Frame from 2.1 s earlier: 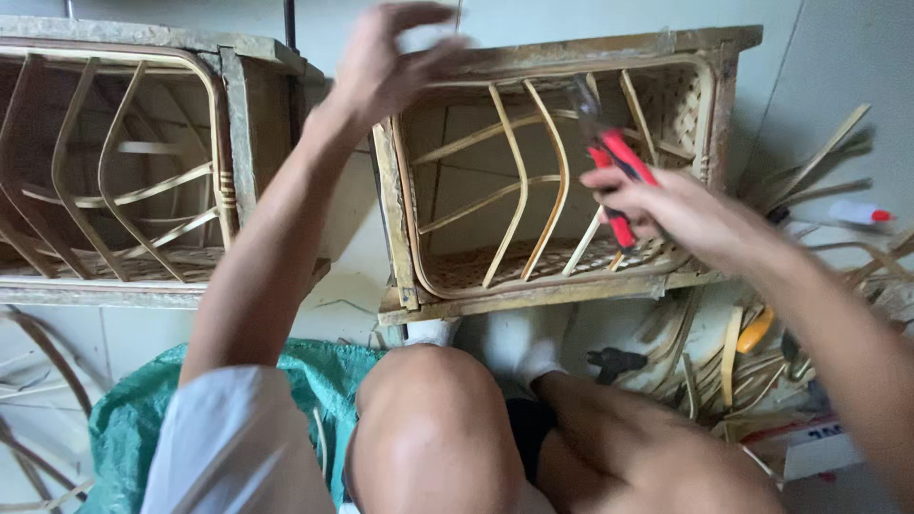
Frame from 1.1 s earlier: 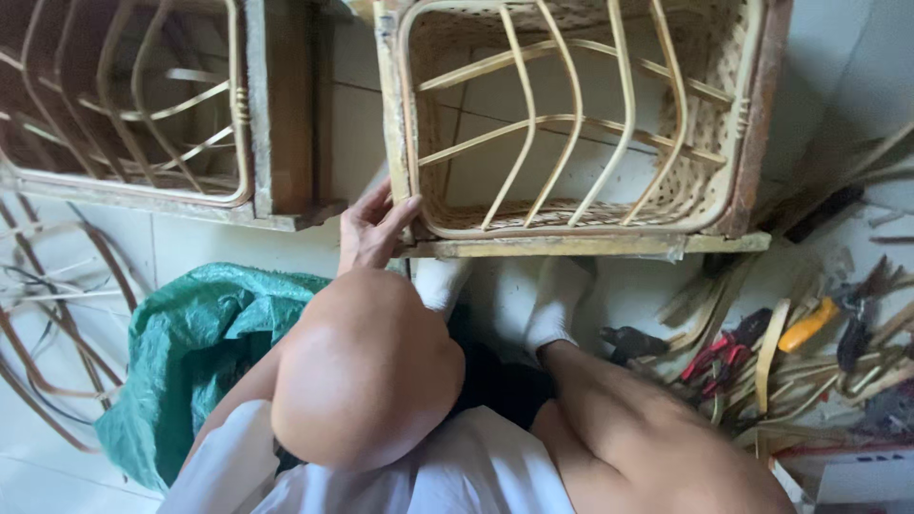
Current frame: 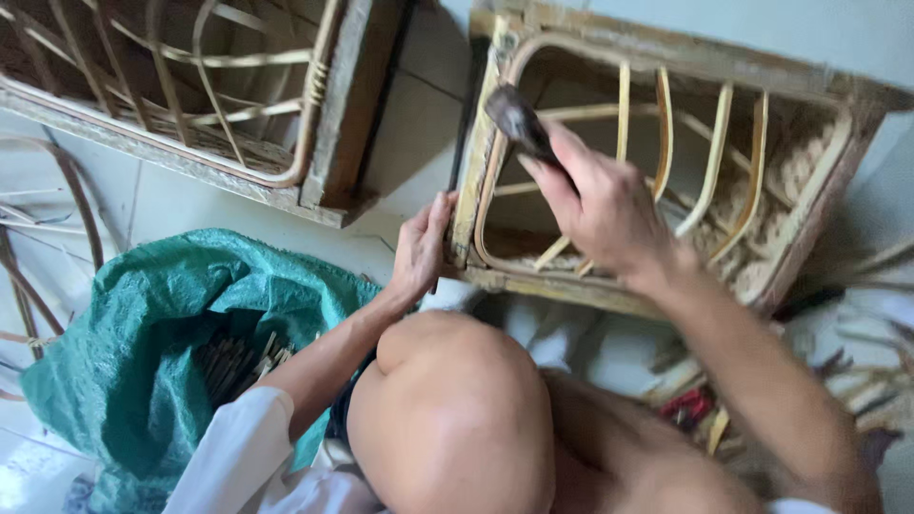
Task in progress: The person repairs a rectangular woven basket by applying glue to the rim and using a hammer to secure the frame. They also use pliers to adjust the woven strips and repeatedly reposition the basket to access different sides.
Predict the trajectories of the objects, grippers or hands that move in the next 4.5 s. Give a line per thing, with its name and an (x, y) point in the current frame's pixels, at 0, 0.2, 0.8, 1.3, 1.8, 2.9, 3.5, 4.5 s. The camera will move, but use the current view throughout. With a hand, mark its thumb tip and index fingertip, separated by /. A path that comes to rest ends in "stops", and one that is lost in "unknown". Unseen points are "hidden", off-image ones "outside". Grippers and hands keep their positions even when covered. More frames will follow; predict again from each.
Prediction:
woven basket in wooden frame: (650, 164) (653, 160) (656, 168) (654, 151) (625, 164) (674, 158) (665, 172) (672, 192)
dark-handled hammer: (531, 134) (505, 105) outside outside (697, 32) (867, 163) (709, 383) (590, 362)
left hand: (440, 201)/(461, 198) (438, 199)/(461, 195) (459, 146)/(454, 123) (501, 94)/(482, 57) outside (558, 202)/(571, 200) (498, 344)/(516, 343) (533, 351)/(563, 348)
right hand: (530, 164)/(530, 120) (525, 132)/(520, 98) (703, 26)/(673, 39) (670, 36)/(653, 41) (737, 63)/(721, 45) (908, 170)/(886, 152) (707, 400)/(701, 393) (800, 370)/(812, 369)

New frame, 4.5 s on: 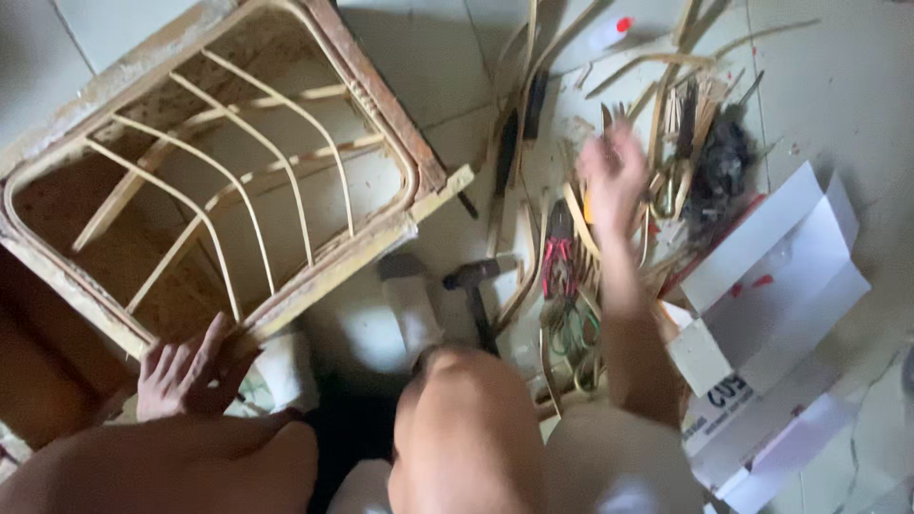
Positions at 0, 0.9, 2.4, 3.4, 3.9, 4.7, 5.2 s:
woven basket in wooden frame: (214, 178) (176, 225) (144, 206) (158, 215) (157, 218) (159, 217) (168, 218)
glue bottle with red cap: (608, 34) (320, 116) (46, 151) (129, 97) (105, 106) (136, 72) (185, 18)
left hand: (309, 378)/(304, 363) (1, 352)/outside (13, 289)/outside (14, 295)/outside (11, 295)/outside stops
right hand: (585, 147)/(599, 133) (303, 152)/(296, 109) (37, 163)/outside (121, 111)/(81, 91) (103, 114)/(56, 96) (127, 77)/(86, 59) (179, 26)/(136, 0)

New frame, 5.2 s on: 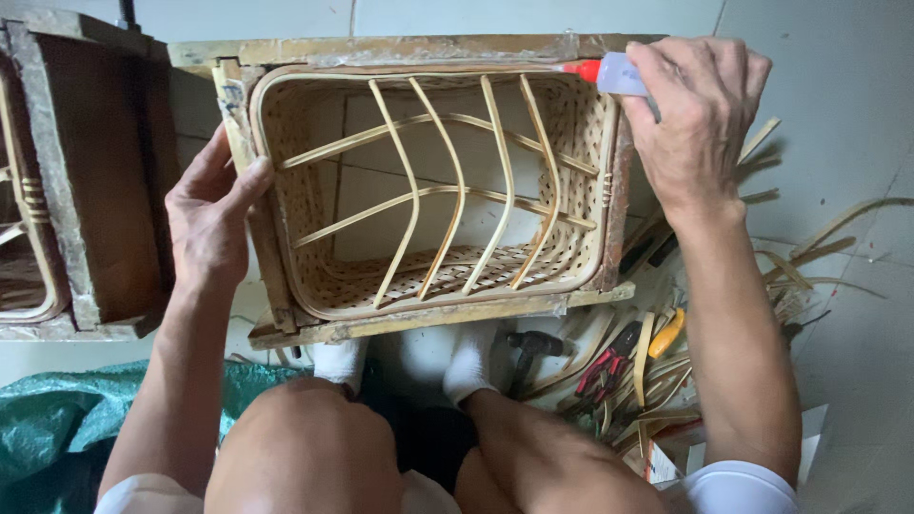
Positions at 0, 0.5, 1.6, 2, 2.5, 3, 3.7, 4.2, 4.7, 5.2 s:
woven basket in wooden frame: (436, 186) (441, 188) (435, 175) (437, 173) (432, 177) (431, 183) (428, 188) (430, 186) (421, 181) (456, 175)
glue bottle with red cap: (617, 74) (623, 80) (605, 185) (603, 180) (605, 222) (603, 251) (598, 272) (594, 281) (591, 320) (444, 213)
left hand: (267, 167)/(237, 118) (263, 169)/(235, 118) (251, 162)/(227, 111) (251, 162)/(228, 111) (251, 162)/(229, 110) (251, 158)/(227, 108) (250, 162)/(225, 111) (249, 159)/(225, 110) (230, 149)/(205, 101) (238, 183)/(240, 155)
right hand: (629, 90)/(635, 61) (636, 95)/(642, 65) (603, 188)/(600, 194) (600, 177)/(597, 192) (602, 221)/(598, 228) (602, 249)/(597, 252) (596, 267)/(592, 277) (592, 278)/(586, 280) (583, 329)/(584, 315) (466, 216)/(448, 191)

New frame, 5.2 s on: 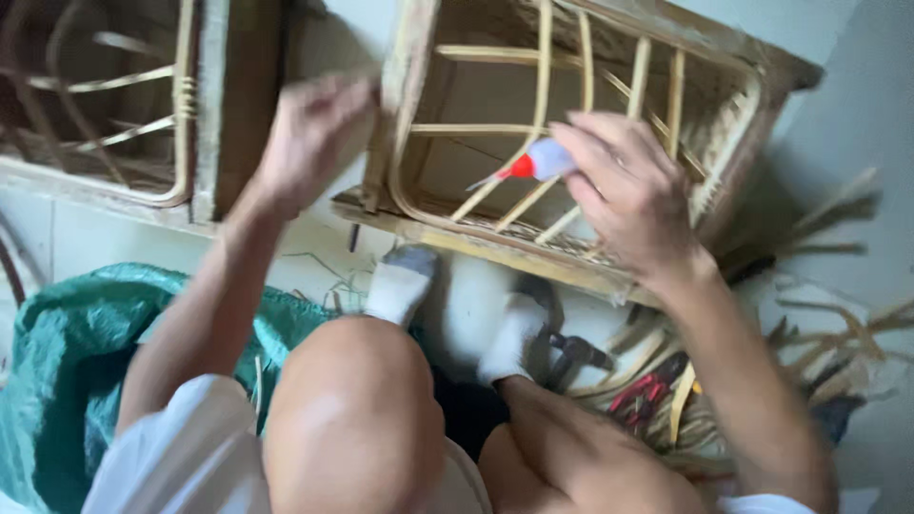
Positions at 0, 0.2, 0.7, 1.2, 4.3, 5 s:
woven basket in wooden frame: (571, 121) (574, 120) (562, 106) (558, 107) (553, 96) (558, 91)
glue bottle with red cap: (550, 158) (491, 115) (429, 110) (411, 105) hidden outside
left hand: (366, 106)/(371, 85) (374, 201)/(355, 158) (404, 205)/(355, 170) (404, 201)/(356, 170) (400, 196)/(362, 165) (400, 193)/(364, 165)
right hand: (568, 167)/(562, 133) (502, 102)/(488, 82) (453, 102)/(428, 86) (426, 93)/(409, 75) unknown

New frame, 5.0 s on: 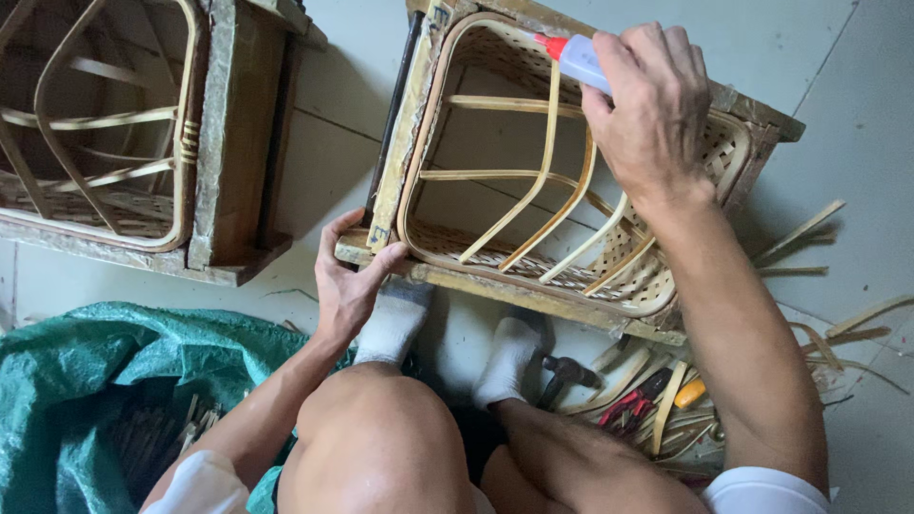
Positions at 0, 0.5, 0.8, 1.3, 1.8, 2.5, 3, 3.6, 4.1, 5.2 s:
woven basket in wooden frame: (564, 164) (567, 167) (566, 170) (565, 173) (557, 167) (554, 167) (548, 168) (529, 166) stops
glue bottle with red cap: (583, 61) (637, 84) (632, 87) (678, 110) (710, 124) (767, 149) (782, 170) (707, 254) (695, 294) (667, 312)
left hand: (401, 249)/(362, 214) (402, 247)/(365, 212) (400, 247)/(365, 213) (397, 247)/(363, 212) (396, 246)/(363, 212) (392, 243)/(360, 210) (393, 244)/(359, 210) (380, 238)/(347, 204) stops
right hand: (599, 82)/(607, 52) (650, 105)/(656, 75) (652, 109)/(654, 81) (686, 126)/(697, 103) (717, 140)/(730, 116) (770, 166)/(784, 138) (772, 187)/(799, 164) (714, 255)/(700, 262) (703, 291)/(686, 293) (670, 311)/(659, 317)

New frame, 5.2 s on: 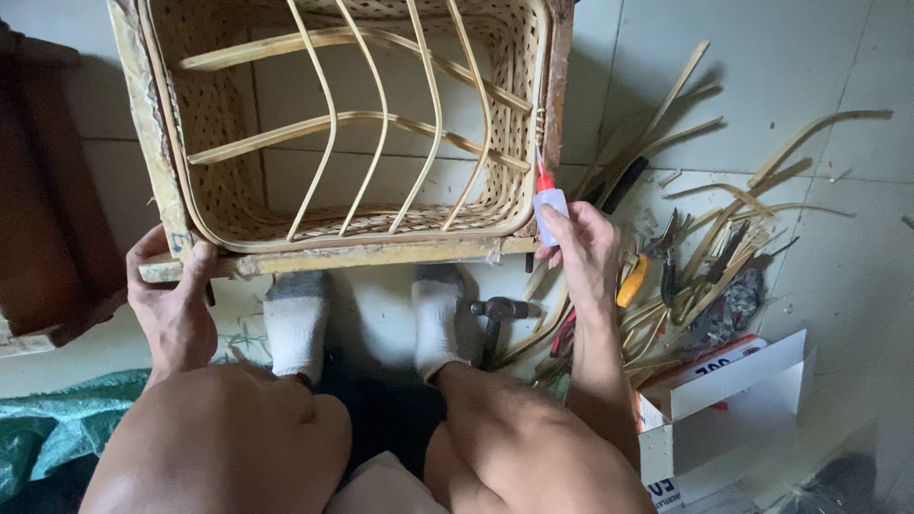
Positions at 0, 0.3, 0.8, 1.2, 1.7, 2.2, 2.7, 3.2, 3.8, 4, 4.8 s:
woven basket in wooden frame: (350, 109) (350, 110) (347, 110) (346, 109) (361, 103) (373, 96) (340, 85) outside (402, 46) (397, 51) (386, 53)
glue bottle with red cap: (550, 213) (561, 227) (548, 247) (541, 269) (482, 259) (395, 238) outside outside (434, 120) (311, 87) (233, 81)
left hand: (204, 249)/(172, 228) (206, 249)/(175, 229) (204, 248)/(174, 229) (201, 248)/(168, 228) (225, 264)/(142, 219) (232, 274)/(152, 251) (221, 212)/(255, 223) outside (195, 169)/(200, 141) (235, 199)/(208, 161) (235, 191)/(213, 157)
right hand: (550, 211)/(547, 221) (563, 228)/(556, 233) (548, 247)/(542, 248) (542, 270)/(538, 263) (478, 271)/(488, 240) (395, 258)/(393, 217) outside outside (439, 148)/(430, 102) (329, 87)/(292, 53) (245, 59)/(215, 50)

